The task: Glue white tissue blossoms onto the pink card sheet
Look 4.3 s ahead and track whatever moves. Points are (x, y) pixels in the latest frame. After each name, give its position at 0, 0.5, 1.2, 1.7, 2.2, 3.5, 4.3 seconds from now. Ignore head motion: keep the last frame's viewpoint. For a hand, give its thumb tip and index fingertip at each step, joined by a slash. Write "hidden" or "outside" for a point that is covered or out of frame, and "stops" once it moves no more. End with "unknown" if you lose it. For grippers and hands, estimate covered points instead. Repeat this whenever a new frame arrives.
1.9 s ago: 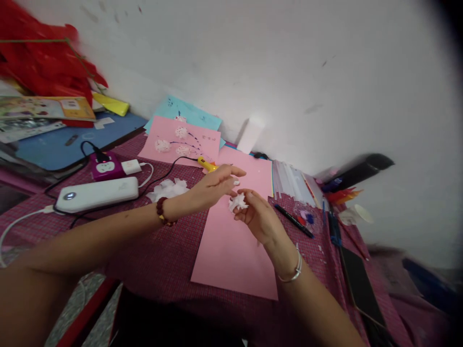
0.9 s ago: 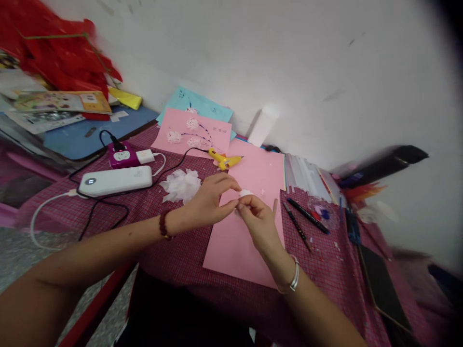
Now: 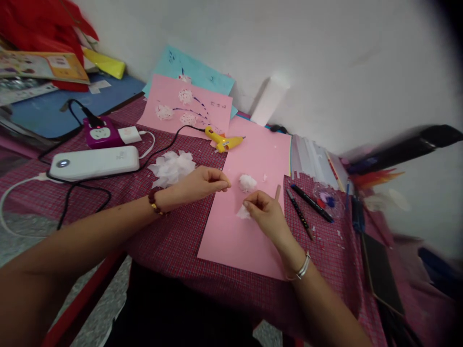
small white tissue blossom: (244, 212) (244, 213) (236, 201) stops
left hand: (230, 186)/(229, 191) (230, 189)/(221, 195) (225, 200)/(230, 200) (235, 196)/(232, 196) (226, 202)/(227, 208) (227, 200)/(221, 209) (216, 147)/(210, 154)
right hand: (244, 203)/(246, 205) (247, 201)/(246, 203) (243, 204)/(242, 203) (244, 201)/(244, 203) (268, 177)/(263, 175) (244, 215)/(237, 217) (264, 202)/(261, 208)

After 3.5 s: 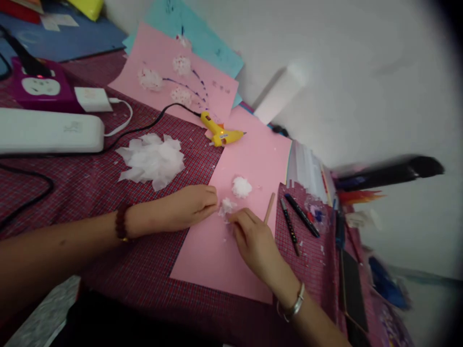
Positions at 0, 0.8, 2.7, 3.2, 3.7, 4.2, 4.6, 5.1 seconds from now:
yellow hot glue gun: (223, 134) (222, 131) (288, 204) (287, 203) (292, 207) stops
left hand: (218, 207)/(209, 216) (214, 138)/(205, 146) unknown
right hand: (235, 225)/(227, 226) (260, 212)/(254, 219) (292, 210)/(279, 221) (286, 205)/(281, 222) (289, 209)/(285, 225) (291, 208)/(282, 213) (287, 210)/(282, 216) (286, 213)/(284, 219)

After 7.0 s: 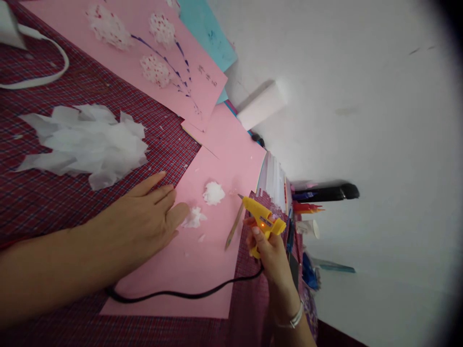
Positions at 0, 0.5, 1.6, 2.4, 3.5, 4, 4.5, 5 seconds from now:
yellow hot glue gun: (263, 218) (262, 220) (257, 215) (261, 218) (275, 218) (293, 216) (273, 211) (290, 203)
left hand: (175, 221)/(181, 215) (176, 218)/(184, 215) (167, 216)/(193, 206) (167, 217)/(195, 209) (217, 238)/(221, 230) (289, 236)/(280, 236) (269, 234)/(261, 234) (289, 204)/(284, 220)
right hand: (254, 225)/(249, 224) (252, 227)/(250, 230) (247, 225)/(247, 224) (252, 225)/(251, 233) (281, 223)/(257, 215) (282, 216)/(274, 212) unknown

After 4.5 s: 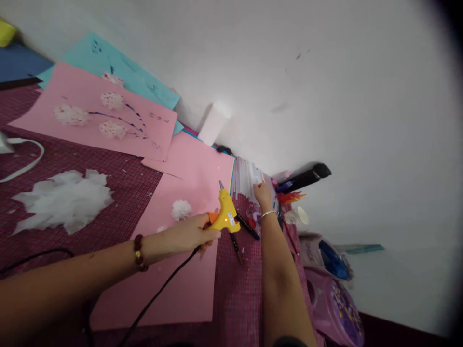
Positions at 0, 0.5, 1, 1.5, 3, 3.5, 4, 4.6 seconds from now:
yellow hot glue gun: (226, 213) (232, 203) (238, 204) (241, 214) (229, 224) (224, 221) (224, 220) (226, 215)
long translucent glue stick: hidden (266, 239) (266, 247) (261, 263) (299, 266) (286, 270) (287, 262) (282, 249)
left hand: (222, 234)/(220, 235) (230, 204)/(231, 219) (237, 217)/(235, 224) (234, 231)/(227, 241) (134, 240)/(144, 226) unknown

